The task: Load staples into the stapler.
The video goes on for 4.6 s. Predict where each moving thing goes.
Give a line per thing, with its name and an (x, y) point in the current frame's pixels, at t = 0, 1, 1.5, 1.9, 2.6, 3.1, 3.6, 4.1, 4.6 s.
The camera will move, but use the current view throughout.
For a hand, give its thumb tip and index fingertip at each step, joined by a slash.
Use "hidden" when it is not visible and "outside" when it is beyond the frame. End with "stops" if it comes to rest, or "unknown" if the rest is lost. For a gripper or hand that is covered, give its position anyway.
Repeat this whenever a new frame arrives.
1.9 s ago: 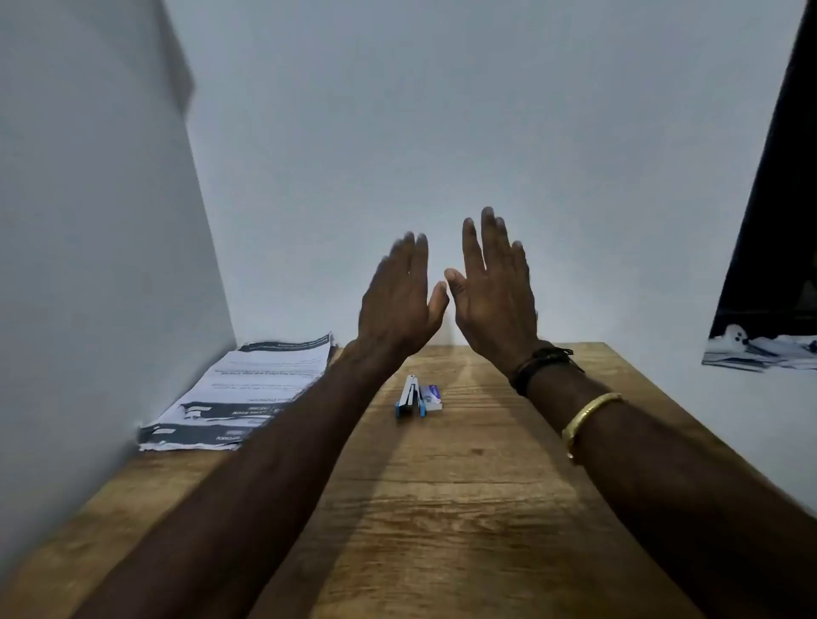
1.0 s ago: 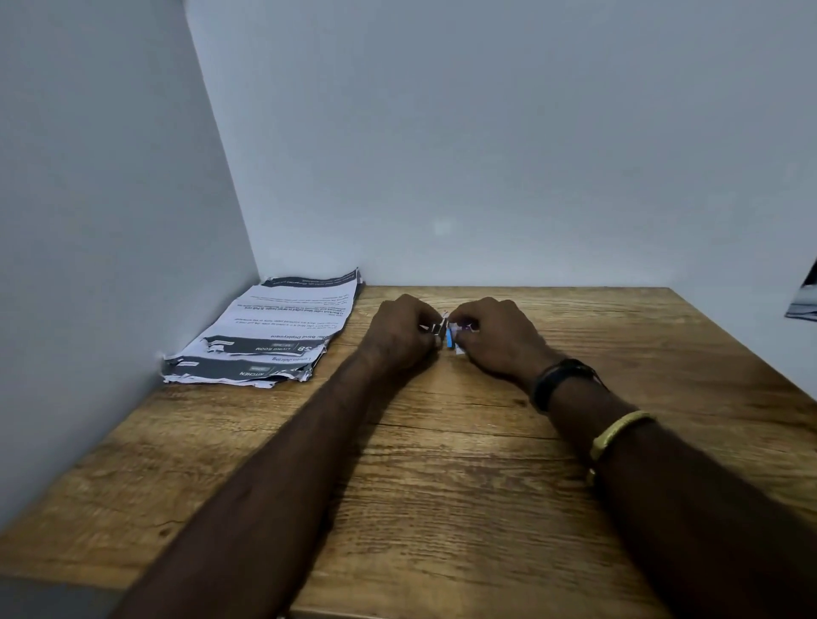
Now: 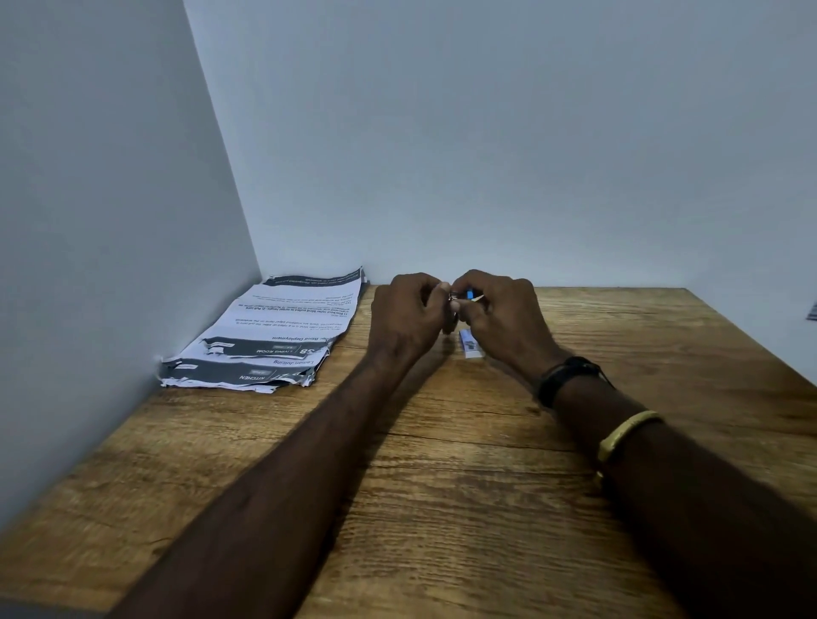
blue and silver stapler: (458, 303) (454, 312) (485, 305) (482, 305) (482, 310) (473, 317) stops
left hand: (444, 280)/(450, 301) (424, 309)/(423, 320) (487, 288)/(472, 320) (485, 290)/(470, 320) (477, 319)/(467, 308) (464, 335)/(454, 309) (473, 329)/(468, 307) (474, 322)/(472, 304) (476, 319)/(471, 304)
right hand: (454, 298)/(452, 300) (499, 300)/(492, 293) (489, 302)/(483, 297) (490, 305)/(484, 296) (502, 310)/(497, 300) (501, 308)/(496, 304) (477, 309)/(496, 294) (517, 295)/(508, 291) (509, 300)/(500, 303)

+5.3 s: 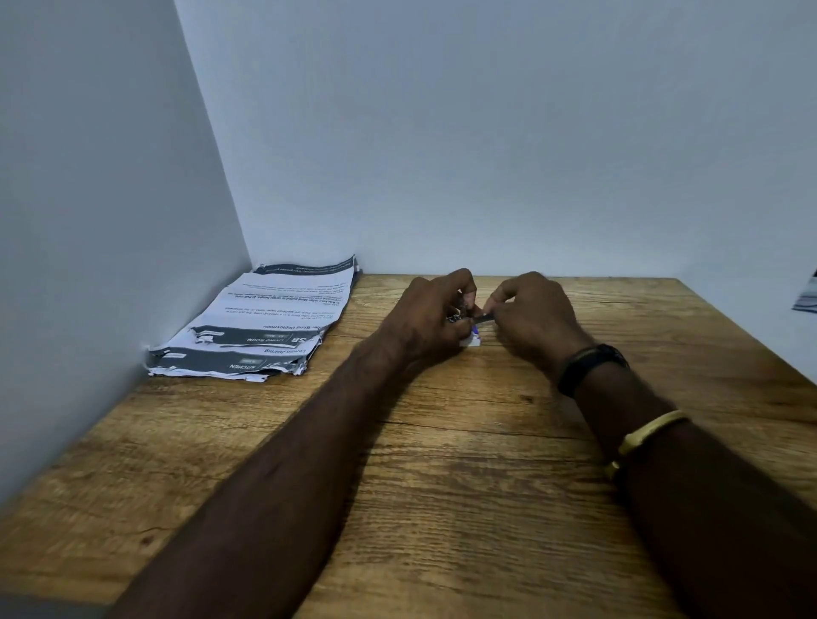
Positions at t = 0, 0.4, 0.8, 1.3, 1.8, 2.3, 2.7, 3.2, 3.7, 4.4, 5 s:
blue and silver stapler: (468, 319) (461, 315) (465, 315) (450, 307) (434, 317) (437, 318) (425, 326) stops
small purple and white staple box: (472, 336) (472, 336) (472, 336) (472, 336) (472, 336) (464, 335) (475, 303) (449, 273) (435, 273) (432, 273) (437, 279)
left hand: (466, 325)/(466, 306) (468, 323)/(465, 302) (471, 323)/(466, 304) (447, 314)/(439, 297) (432, 324)/(423, 311) (440, 327)/(432, 310) (443, 288)/(440, 276) (457, 276)/(438, 277) (441, 272)/(426, 279) (437, 272)/(420, 279) (443, 276)/(427, 280)
right hand: (499, 305)/(487, 318) (478, 307)/(483, 317) (479, 307)/(492, 318) (467, 290)/(470, 300) (439, 340)/(446, 339) (456, 315)/(464, 319) (472, 311)/(477, 300) (454, 292)/(461, 268) (459, 278)/(460, 280) (468, 280)/(470, 289) (464, 286)/(460, 286)

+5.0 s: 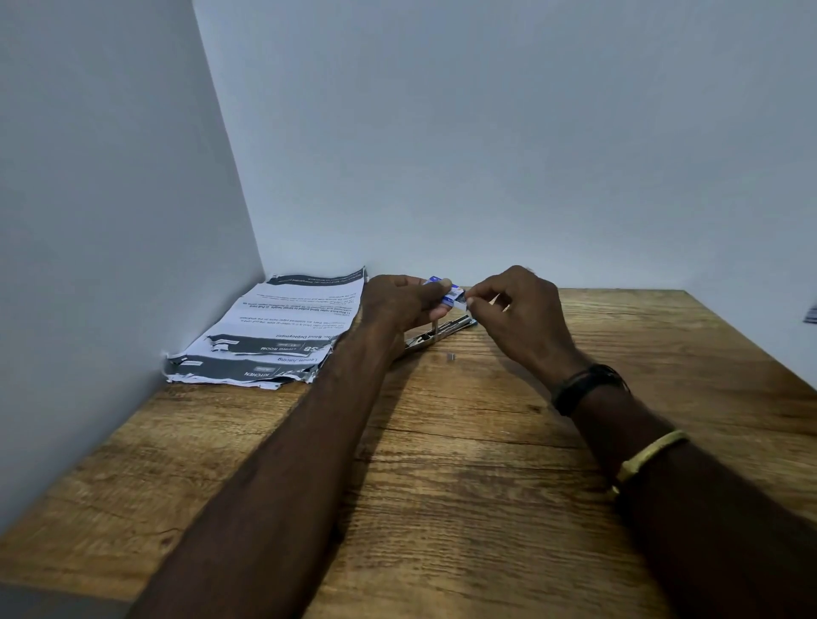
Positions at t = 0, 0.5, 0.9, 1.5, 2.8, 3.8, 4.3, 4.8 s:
small purple and white staple box: (446, 291) (446, 292) (447, 292) (431, 286) (434, 288) (443, 296) (450, 297) (461, 301)
left hand: (450, 287)/(435, 291) (451, 288)/(435, 292) (451, 289)/(437, 294) (430, 282)/(420, 287) (432, 286)/(421, 290) (443, 291)/(434, 295) (445, 291)/(441, 294) (451, 296)/(459, 300)

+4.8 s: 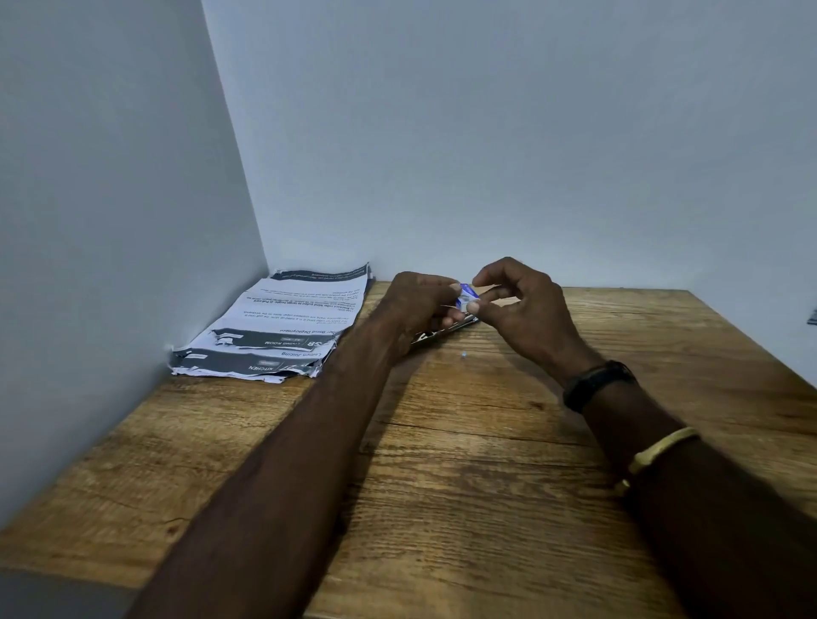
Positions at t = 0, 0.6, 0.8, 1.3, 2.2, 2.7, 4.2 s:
blue and silver stapler: (439, 334) (439, 334) (439, 334) (449, 325) (459, 324) (464, 319) (466, 302)
small purple and white staple box: (466, 297) (496, 330) (498, 336) (496, 340) (493, 346) stops
long strip of staples: hidden (508, 322) hidden hidden (495, 302) (476, 312) hidden
left hand: (456, 293)/(464, 297) (424, 277)/(435, 282) (437, 306)/(443, 296) (445, 340)/(441, 326) (450, 334)/(451, 324) (458, 329)/(458, 320) (464, 312)/(460, 298)
right hand: (470, 306)/(478, 288) (482, 345)/(485, 330) (482, 351)/(485, 336) (464, 345)/(462, 353) (483, 312)/(484, 311) (486, 311)/(480, 305) (486, 305)/(477, 296)

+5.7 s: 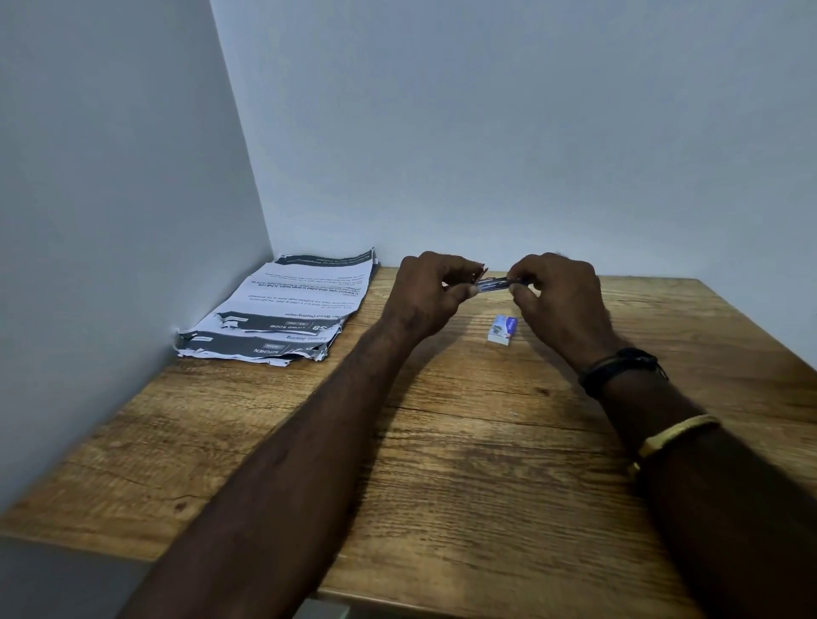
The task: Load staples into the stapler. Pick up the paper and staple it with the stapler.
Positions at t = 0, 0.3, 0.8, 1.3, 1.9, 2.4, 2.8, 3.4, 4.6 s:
blue and silver stapler: (485, 285) (486, 282) (473, 267) (449, 294) (478, 278) (485, 311) (481, 331) (468, 340) (468, 340)
printed paper sheets: (300, 292) (300, 292) (300, 292) (300, 292) (300, 292) (300, 292) (300, 292) (300, 292) (309, 270)
left hand: (474, 287)/(477, 268) (466, 283)/(482, 270) (460, 273)/(457, 248) (448, 289)/(451, 275) (470, 266)/(480, 284) (472, 289)/(473, 302) (462, 307)/(471, 307) (432, 287)/(434, 288) (304, 278)/(307, 265)
right hand: (516, 282)/(511, 276) (516, 281)/(512, 273) (514, 284)/(516, 241) (453, 328)/(443, 280) (481, 280)/(475, 271) (482, 296)/(477, 301) (469, 316)/(480, 305) (445, 297)/(447, 285) (361, 265)/(370, 253)

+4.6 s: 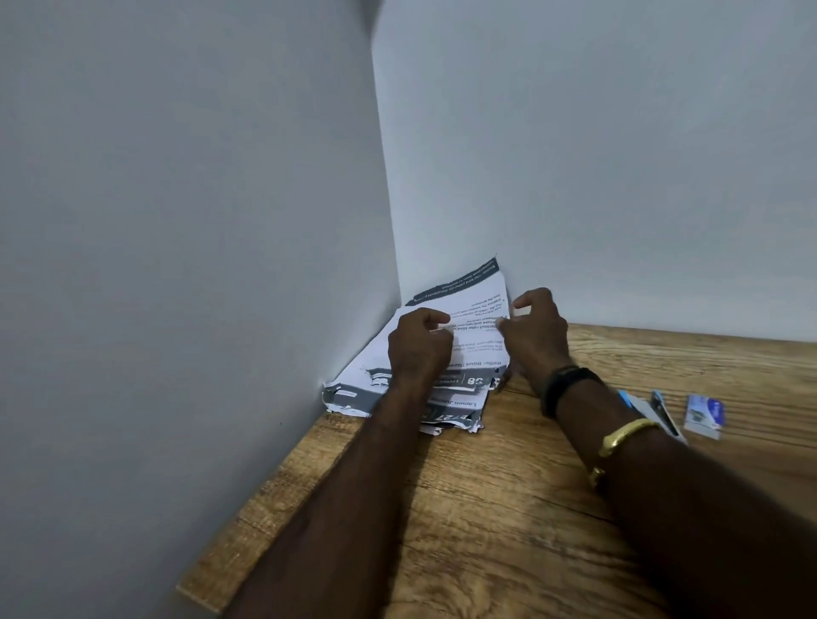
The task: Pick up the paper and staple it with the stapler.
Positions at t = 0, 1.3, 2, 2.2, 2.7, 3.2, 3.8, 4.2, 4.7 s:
blue and silver stapler: (655, 416) (655, 416) (655, 416) (655, 416) (642, 414) (676, 366) (669, 316) (617, 279) (618, 289)
printed paper sheets: (453, 327) (682, 302) (689, 337) (679, 350) (632, 342) (637, 346) (633, 356) (678, 356) (699, 381)
left hand: (446, 334)/(448, 320) (567, 286)/(577, 293) (606, 348)/(601, 317) (605, 352)/(595, 317) (563, 330)/(561, 312) (560, 324)/(559, 306) (572, 324)/(566, 318) (587, 324)/(583, 314) (608, 322)/(578, 313)
right hand: (504, 321)/(514, 308) (742, 328)/(756, 329) (749, 359)/(798, 312) (736, 380)/(767, 343) (638, 434)/(674, 409) (699, 349)/(697, 347) (660, 333)/(669, 296) (620, 304)/(610, 258) (619, 309)/(612, 297)

